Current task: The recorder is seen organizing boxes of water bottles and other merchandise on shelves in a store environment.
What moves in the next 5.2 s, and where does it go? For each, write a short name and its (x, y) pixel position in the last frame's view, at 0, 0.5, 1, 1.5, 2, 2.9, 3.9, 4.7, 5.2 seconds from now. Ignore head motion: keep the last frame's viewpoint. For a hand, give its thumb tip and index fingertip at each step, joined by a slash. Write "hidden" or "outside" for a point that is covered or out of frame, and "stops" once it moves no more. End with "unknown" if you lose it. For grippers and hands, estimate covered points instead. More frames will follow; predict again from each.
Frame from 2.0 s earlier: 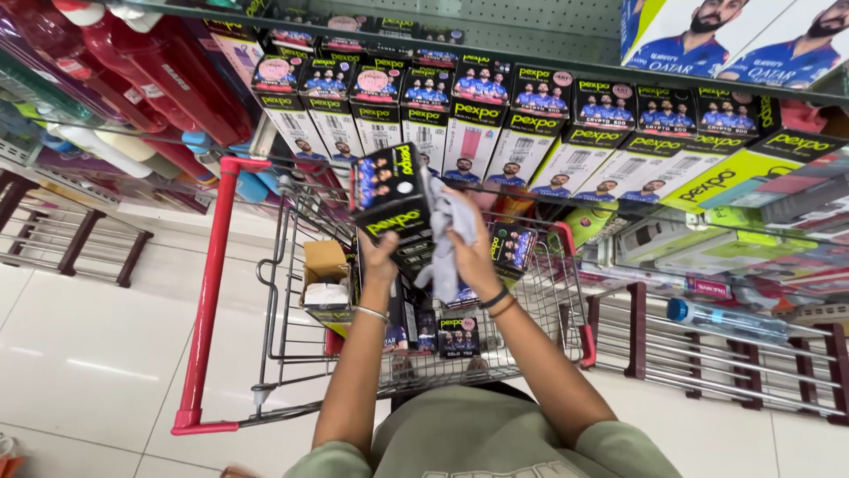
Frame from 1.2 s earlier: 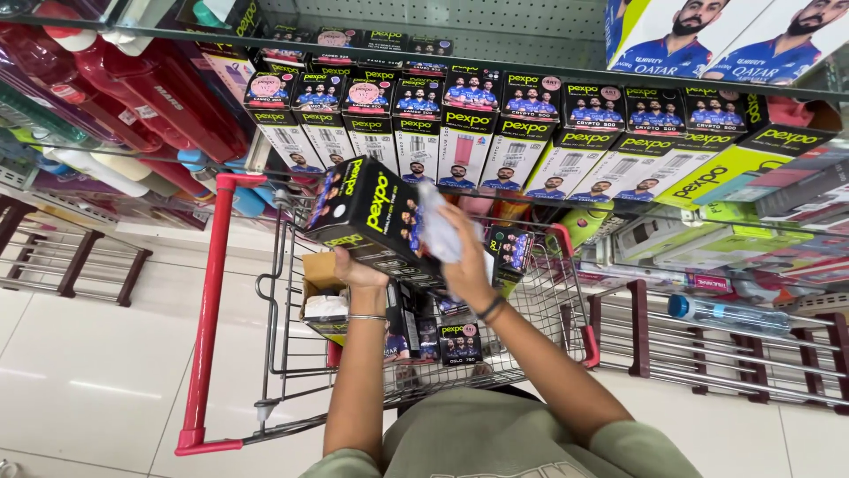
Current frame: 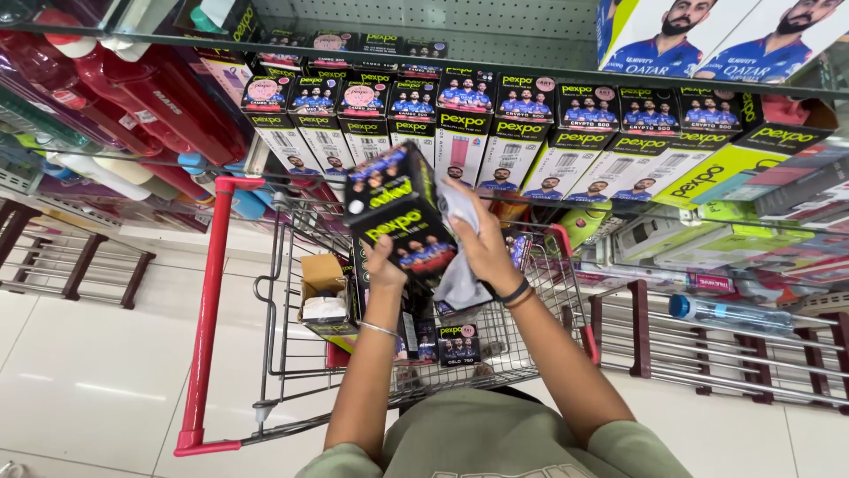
tall Pexpo thermos box: (402, 223) (398, 213) (409, 226) (447, 230) (406, 193) (391, 214) (381, 205) (370, 212) (436, 179)
light grey cloth: (459, 252) (450, 241) (497, 266) (505, 264) (452, 201) (482, 263) (483, 303) (469, 291) (475, 295)
left hand: (385, 240)/(379, 203) (380, 236)/(380, 192) (358, 237)/(365, 195) (399, 208)/(396, 168) (396, 231)/(414, 204) (343, 246)/(358, 200) (322, 235)/(341, 188) (317, 241)/(337, 193) (371, 172)/(387, 123)
right hand: (455, 220)/(451, 183) (444, 212)/(440, 166) (472, 244)/(471, 219) (466, 244)/(459, 183) (457, 203)/(453, 139) (486, 229)/(493, 197) (490, 246)/(470, 249) (475, 252)/(471, 230) (476, 241)/(478, 176)

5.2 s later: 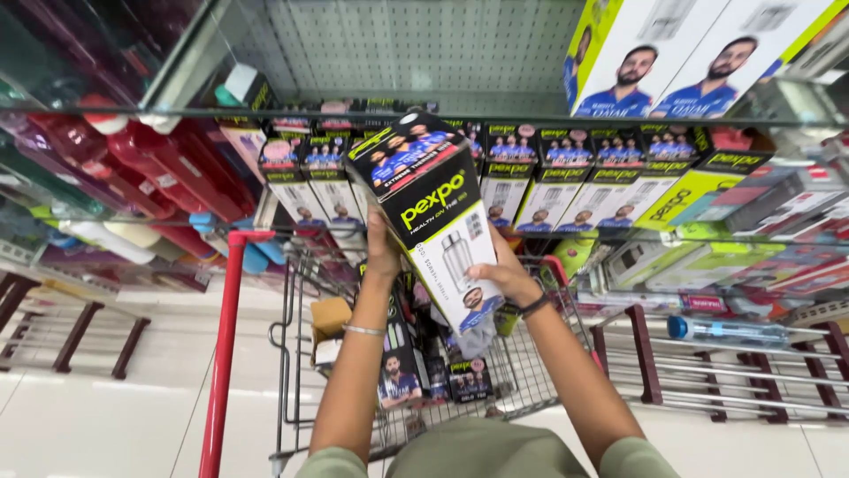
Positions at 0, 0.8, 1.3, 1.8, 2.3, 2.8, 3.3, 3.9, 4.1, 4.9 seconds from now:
tall Pexpo thermos box: (431, 219) outside outside outside outside outside outside (554, 91) stops
light grey cloth: (478, 332) (478, 332) (478, 332) (478, 332) (478, 332) (478, 332) (478, 332) (478, 332) (478, 332) (499, 326)
left hand: (373, 217)/(384, 176) (486, 38)/outside (510, 40)/outside (528, 60)/(502, 0) (548, 70)/(514, 2) (545, 75)/(515, 2) (539, 73)/(508, 6) (541, 99)/(509, 39) (509, 162)/(511, 126) (478, 354)/(462, 320)
right hand: (472, 272)/(468, 216) (526, 9)/outside (547, 21)/outside (560, 94)/(599, 69) (579, 90)/(623, 54) (575, 93)/(618, 55) (589, 100)/(644, 62) (569, 116)/(602, 76) (535, 194)/(548, 164) (506, 337)/(515, 313)

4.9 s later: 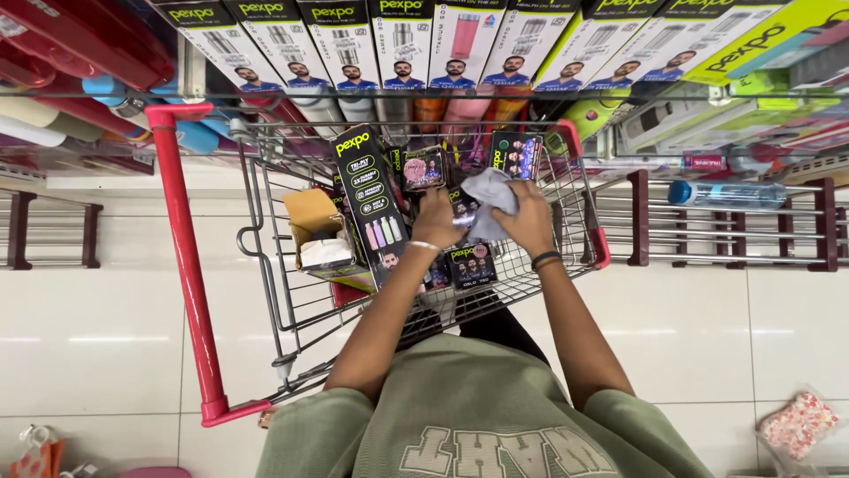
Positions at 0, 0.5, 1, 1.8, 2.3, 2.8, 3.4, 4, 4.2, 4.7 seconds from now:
tall Pexpo thermos box: (463, 212) (464, 227) (464, 165) (388, 107) (388, 87) (397, 83) (403, 85) (400, 98) (399, 94) (358, 93)
light grey cloth: (488, 202) (488, 219) (529, 133) (434, 79) (314, 107) (329, 130) (340, 116) (409, 130) (447, 132) (408, 122)
left hand: (463, 230)/(446, 193) (453, 249)/(454, 202) (460, 202)/(438, 137) (402, 138)/(311, 48) (401, 138)/(366, 62) (398, 133)/(346, 55) (422, 136)/(404, 72) (409, 153)/(347, 47) (409, 145)/(334, 38) (409, 139)/(313, 90)
right hand: (495, 212)/(507, 185) (492, 226)/(492, 195) (538, 149)/(536, 134) (452, 63)/(450, 47) (372, 129)/(344, 121) (372, 127)/(357, 128) (362, 124)/(378, 106) (427, 131)/(416, 118) (478, 88)/(468, 70) (422, 78)/(416, 39)

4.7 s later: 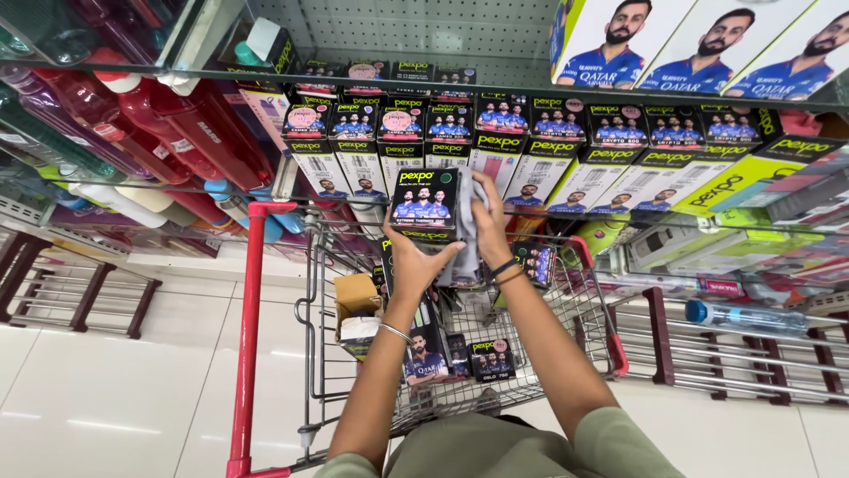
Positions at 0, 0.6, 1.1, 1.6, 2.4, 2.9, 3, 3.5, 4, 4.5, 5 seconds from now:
tall Pexpo thermos box: (427, 210) (421, 205) (425, 210) (420, 210) (413, 193) (415, 215) (425, 221) (417, 221) (427, 243) (435, 233) (435, 185)
light grey cloth: (466, 232) (461, 254) (465, 279) (473, 224) (469, 205) (468, 239) (437, 237) (494, 253) (507, 276) (530, 271) (531, 266)
left hand: (464, 245)/(392, 205) (460, 229)/(399, 214) (452, 228)/(395, 216) (435, 231)/(381, 198) (432, 199)/(357, 177) (373, 211)/(333, 202) (388, 215)/(348, 203) (399, 235)/(353, 189) (379, 257)/(373, 191) (371, 240)/(388, 189) (460, 222)/(393, 189)
right hand: (473, 201)/(470, 175) (473, 241)/(474, 215) (478, 255)/(479, 239) (467, 192)/(460, 174) (427, 241)/(458, 165) (459, 260)/(457, 228) (426, 258)/(422, 215) (482, 232)/(476, 214) (503, 253)/(493, 245) (482, 304)/(489, 215) (468, 279)/(487, 238)

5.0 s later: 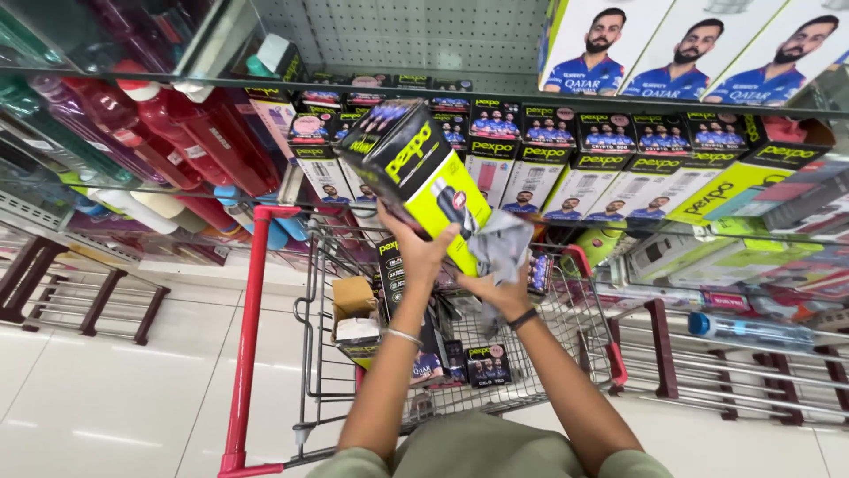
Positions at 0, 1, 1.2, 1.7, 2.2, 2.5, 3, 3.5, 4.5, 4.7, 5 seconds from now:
tall Pexpo thermos box: (424, 186) (362, 212) (370, 208) (370, 193) (356, 205) (369, 218) (402, 216) (423, 56) outside outside outside
light grey cloth: (501, 250) (494, 278) (477, 285) (485, 284) (465, 261) (478, 281) (473, 275) stops
left hand: (448, 221)/(384, 189) (341, 247)/(348, 198) (343, 243)/(348, 196) (354, 237)/(349, 184) (351, 248)/(354, 210) (363, 256)/(365, 220) (367, 249)/(382, 212) (412, 199)/(370, 121) (423, 19)/outside (429, 33)/outside (439, 42)/outside
right hand: (458, 277)/(476, 238) (514, 250)/(495, 247) (502, 237)/(482, 234) (501, 227)/(484, 232) (477, 257)/(471, 238) (483, 291)/(473, 276) (473, 260)/(448, 224) (456, 164)/(470, 110) (467, 6)/outside (467, 40)/outside (479, 52)/outside

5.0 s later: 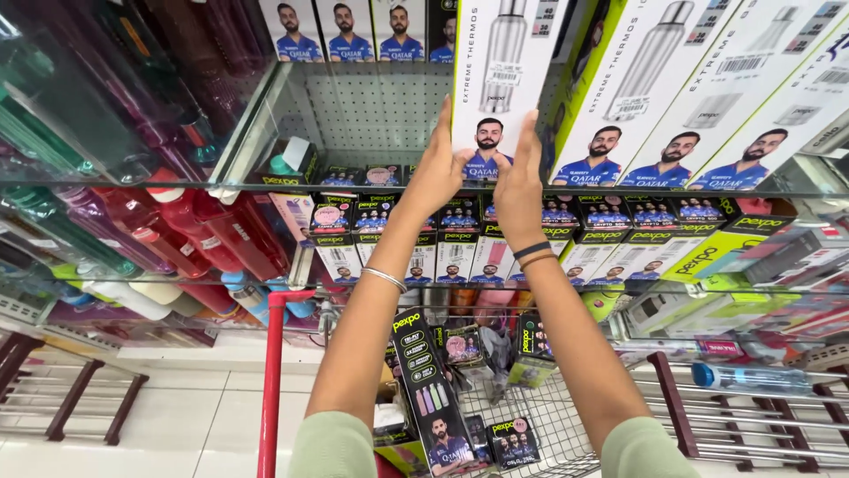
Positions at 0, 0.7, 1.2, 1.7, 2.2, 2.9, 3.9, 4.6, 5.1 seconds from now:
tall Pexpo thermos box: (501, 73) outside outside outside (501, 99) hidden hidden hidden hidden
Pexpo box with black top and green sticker: (533, 348) (533, 348) (533, 348) (533, 348) (533, 348) (540, 351) (537, 369) (545, 375) (532, 389)
light grey cloth: (495, 353) (495, 353) (495, 353) (495, 353) (495, 353) (495, 353) (536, 315) (599, 358) (537, 366)
left hand: (471, 151)/(446, 95) (469, 107)/(448, 53) (463, 102)/(452, 44) (466, 101)/(455, 51) (510, 173)/(519, 148) (548, 385)/(518, 348) (522, 320)/(517, 306) (548, 406)/(511, 354) (547, 415)/(521, 359)
right hand: (506, 158)/(538, 114) (503, 106)/(536, 53) (501, 99)/(531, 44) (494, 94)/(530, 36) (516, 182)/(518, 161) (559, 359)/(563, 337) (543, 365)/(559, 348) (606, 348)/(606, 342) (553, 381)/(547, 369)

